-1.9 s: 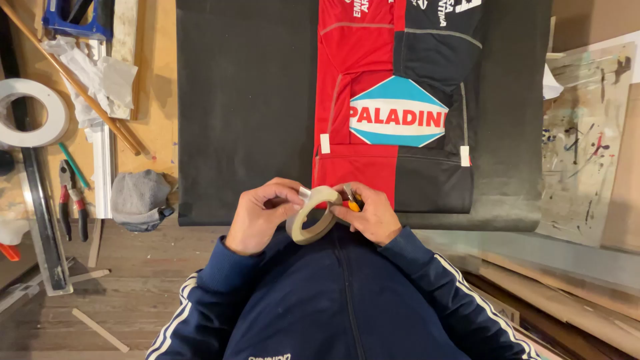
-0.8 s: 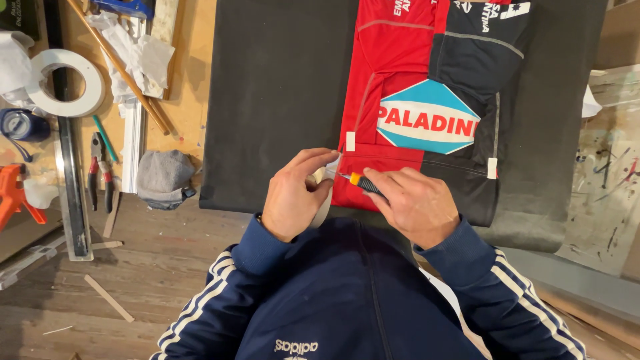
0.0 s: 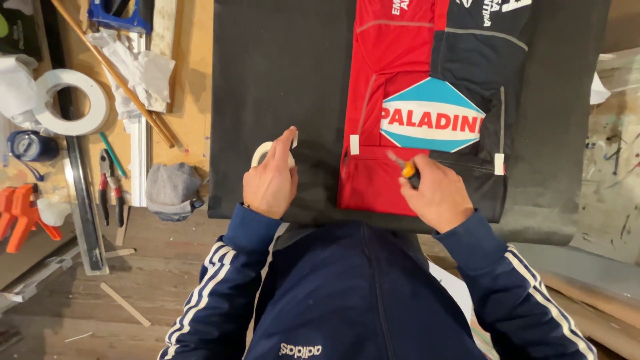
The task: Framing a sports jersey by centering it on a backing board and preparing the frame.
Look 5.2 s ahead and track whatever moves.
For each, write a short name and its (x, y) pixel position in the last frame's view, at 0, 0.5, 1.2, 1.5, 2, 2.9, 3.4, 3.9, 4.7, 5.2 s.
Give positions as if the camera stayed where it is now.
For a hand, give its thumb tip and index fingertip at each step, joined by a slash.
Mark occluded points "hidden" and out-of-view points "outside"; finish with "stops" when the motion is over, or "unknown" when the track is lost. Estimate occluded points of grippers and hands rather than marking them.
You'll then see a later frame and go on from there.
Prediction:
beige masking tape roll: (270, 162) (276, 170) (276, 170) (276, 170) (276, 170) (276, 170) (287, 172) (300, 173) (370, 250) (355, 240)
yellow and black utility knife: (410, 173) (406, 167) (490, 90) (487, 39) (466, 38) (473, 35) (482, 176) (408, 186) (415, 233) (437, 231)
small piece of masking tape: (294, 139) (375, 170) (469, 70) (467, 39) (446, 42) (428, 55) stops
left hand: (290, 167)/(291, 129) (370, 193)/(378, 145) (438, 78)/(428, 60) (451, 48)/(441, 49) (437, 48)/(429, 51) (418, 28)/(406, 35) (305, 176)/(282, 136) (308, 185)/(303, 159) (367, 238)/(369, 226) (364, 238)/(370, 220)
right hand: (403, 181)/(410, 165) (382, 177)/(381, 163) (471, 81)/(467, 89) (467, 42)/(465, 48) (442, 49)/(472, 44) (454, 46)/(475, 46) (465, 162)/(473, 165) (386, 191)/(388, 184) (394, 244)/(390, 232) (428, 234)/(425, 225)

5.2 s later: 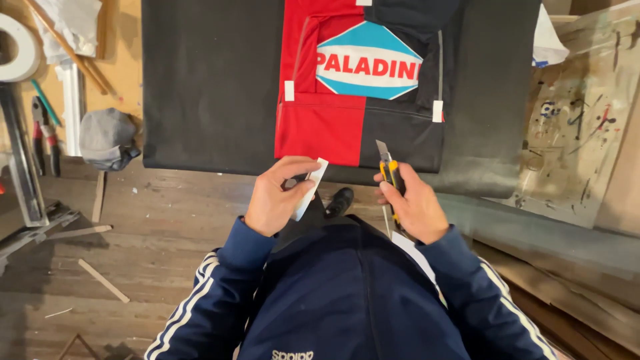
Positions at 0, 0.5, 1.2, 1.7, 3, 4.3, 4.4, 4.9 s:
beige masking tape roll: (308, 192) (312, 204) (304, 194) (323, 182) (244, 64) stops
yellow and black utility knife: (393, 182) (357, 190) (373, 183) (367, 164) (467, 7) outside outside outside
small piece of masking tape: hidden (325, 170) (314, 152) (343, 169) outside outside outside outside
left hand: (312, 185)/(318, 166) (319, 189)/(324, 166) (310, 177)/(314, 149) (326, 192)/(336, 164) (419, 5)/(409, 7) outside outside outside
right hand: (383, 184)/(382, 177) (359, 203)/(353, 174) (392, 195)/(388, 180) (349, 175)/(354, 169) (439, 7)/(432, 15) outside/(466, 1) (469, 1)/(465, 6) (472, 2)/(469, 3)

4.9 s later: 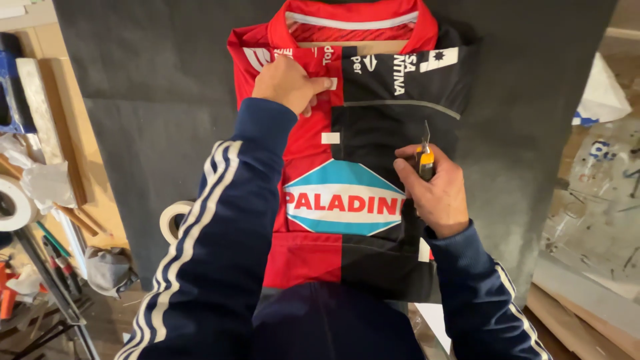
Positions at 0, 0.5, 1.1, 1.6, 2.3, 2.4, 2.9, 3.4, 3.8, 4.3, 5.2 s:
beige masking tape roll: (182, 223) (182, 223) (182, 223) (182, 223) (156, 179) (83, 174) (40, 190) stops
yellow and black utility knife: (426, 163) (432, 184) (318, 242) (128, 206) (109, 216) stops
red and black jersey folded around a backing board: (347, 162) (347, 162) (347, 162) (347, 162) (347, 162) (347, 162) (347, 162) (353, 151) (352, 170) (374, 251) (400, 289)
left hand: (332, 74)/(310, 98) (330, 77)/(311, 94) (305, 264)/(302, 233) (130, 216)/(116, 208) (168, 210)/(171, 200) (110, 202)/(101, 195) (184, 232)/(175, 222) (268, 214)/(261, 201) (247, 217)/(264, 221) (292, 297)/(307, 300) (356, 212)/(371, 203)
right hand: (400, 160)/(401, 153) (403, 185)/(405, 176) (327, 234)/(325, 218) (244, 289)/(248, 271) (269, 295)/(274, 275) (278, 296)/(284, 278) (394, 268)/(400, 256) (428, 233)/(446, 217) (403, 243)/(425, 222) (278, 255)/(314, 220) (346, 265)/(376, 265)

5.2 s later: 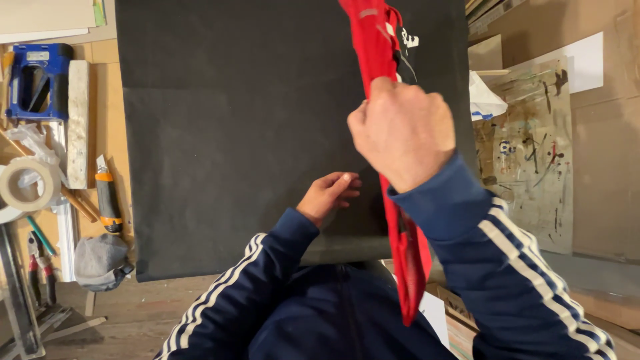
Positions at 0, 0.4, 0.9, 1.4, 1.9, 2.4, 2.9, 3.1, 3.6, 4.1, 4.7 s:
red and black jersey folded around a backing board: (396, 155) (392, 109) (317, 129) (319, 135) (308, 139) (312, 145) (319, 143) (319, 147) (323, 143) (320, 141) (316, 129)
left hand: (347, 176)/(356, 176) (314, 148)/(323, 153) (229, 181)/(219, 173) (238, 258)/(238, 249) (237, 259)/(238, 258) (237, 258)/(232, 254) (254, 237)/(247, 234) (257, 241)/(246, 239) (233, 80)/(225, 64) (245, 53)/(242, 50) (240, 46)/(239, 44)
right hand: (363, 102)/(381, 106) (526, 31)/(513, 26) (429, 121)/(425, 116) (422, 238)/(418, 234) (394, 248)/(393, 247) (402, 241)/(405, 240) (388, 151)/(399, 151) (392, 156)/(395, 155) (386, 51)/(393, 33) (380, 42)/(384, 38) (386, 25)/(384, 29)

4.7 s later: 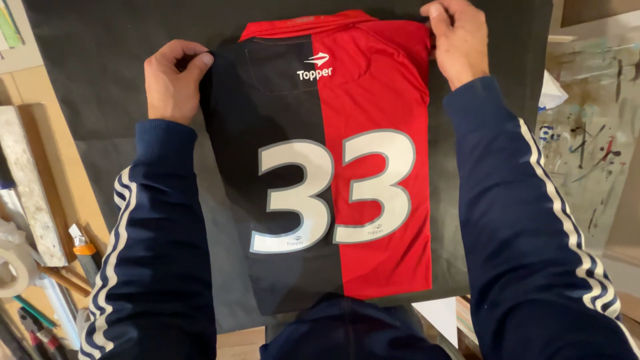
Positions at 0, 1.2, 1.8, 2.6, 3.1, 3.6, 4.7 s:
red and black jersey folded around a backing board: (326, 163) (336, 167) (343, 164) (350, 169) (334, 163) (319, 163) (317, 168)
left hand: (209, 60)/(207, 57) (210, 58)/(206, 53) (204, 64)/(198, 48) (200, 43)/(208, 42) (236, 252)/(242, 240) (259, 298)/(256, 284) (262, 305)/(250, 292)
right hand: (426, 12)/(422, 14) (424, 25)/(429, 7) (452, 49)/(455, 34) (450, 60)/(447, 46) (447, 206)/(441, 196) (427, 264)/(425, 262) (431, 265)/(427, 263)

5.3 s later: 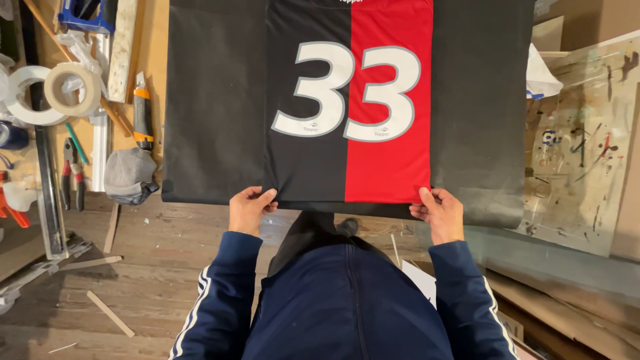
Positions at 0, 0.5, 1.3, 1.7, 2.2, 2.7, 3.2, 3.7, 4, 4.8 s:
red and black jersey folded around a backing board: (349, 82) (349, 85) (361, 75) (373, 70) (374, 71) (373, 72) (367, 82) (360, 72) stops
left hand: (271, 190)/(269, 191) (268, 196)/(267, 188) (279, 133)/(272, 136) (278, 94)/(269, 81) (287, 71)/(286, 74) (296, 43)/(284, 20) (288, 3)/(283, 2) (306, 70)/(294, 36) (327, 160)/(317, 126) (232, 151)/(216, 132)
right hand: (424, 189)/(421, 195) (429, 197)/(426, 193) (437, 116)/(444, 110) (404, 95)/(420, 68) (455, 69)/(459, 68) (422, 63)/(445, 39) (458, 12)/(461, 21) (431, 63)/(452, 37) (380, 148)/(392, 119) (464, 161)/(487, 144)

